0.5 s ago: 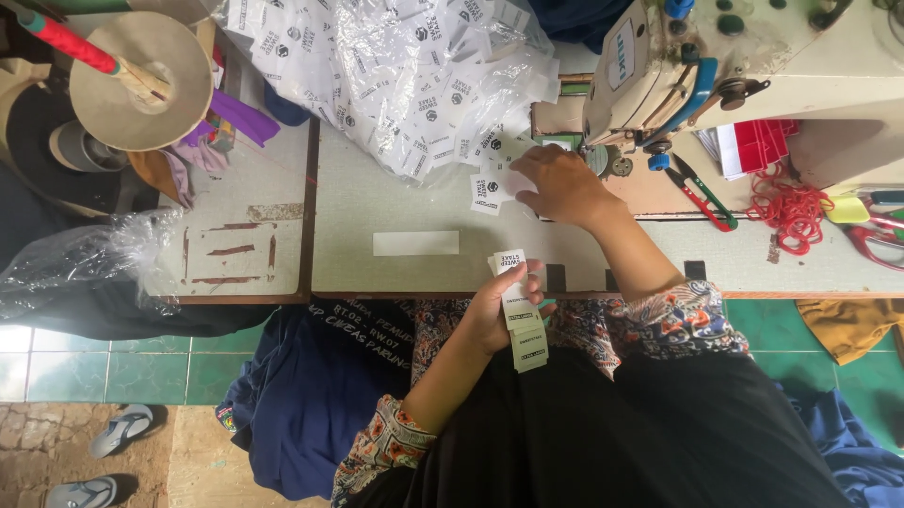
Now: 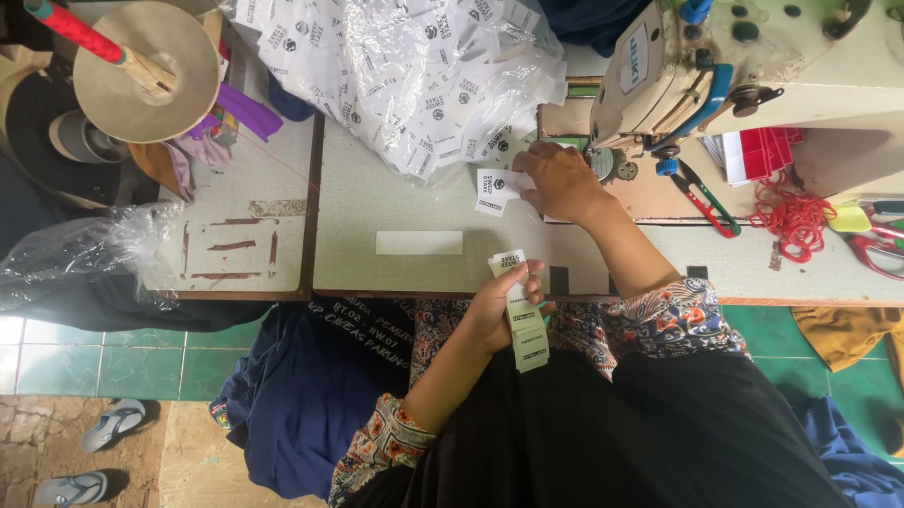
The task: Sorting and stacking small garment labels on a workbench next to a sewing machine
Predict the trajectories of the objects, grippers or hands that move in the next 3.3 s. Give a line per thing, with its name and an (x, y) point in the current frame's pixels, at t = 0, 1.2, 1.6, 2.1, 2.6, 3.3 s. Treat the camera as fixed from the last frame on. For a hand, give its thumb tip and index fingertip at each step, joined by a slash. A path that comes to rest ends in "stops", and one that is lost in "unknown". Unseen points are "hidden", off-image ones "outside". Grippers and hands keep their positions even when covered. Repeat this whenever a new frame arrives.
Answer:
stack of white garment labels: (521, 312) (515, 290) (514, 289) (526, 297) (521, 295) (526, 306)
single white printed garment label: (514, 183) (535, 220) (534, 244) (535, 261) (524, 290) (523, 291)
left hand: (526, 266)/(542, 266) (515, 242)/(520, 240) (520, 243)/(515, 254) (472, 224)/(534, 220) (505, 228)/(533, 237) (528, 254)/(537, 261)
right hand: (531, 193)/(520, 170) (545, 211)/(539, 205) (533, 229)/(529, 212) (532, 242)/(525, 217) (521, 236)/(519, 218) (529, 214)/(520, 205)

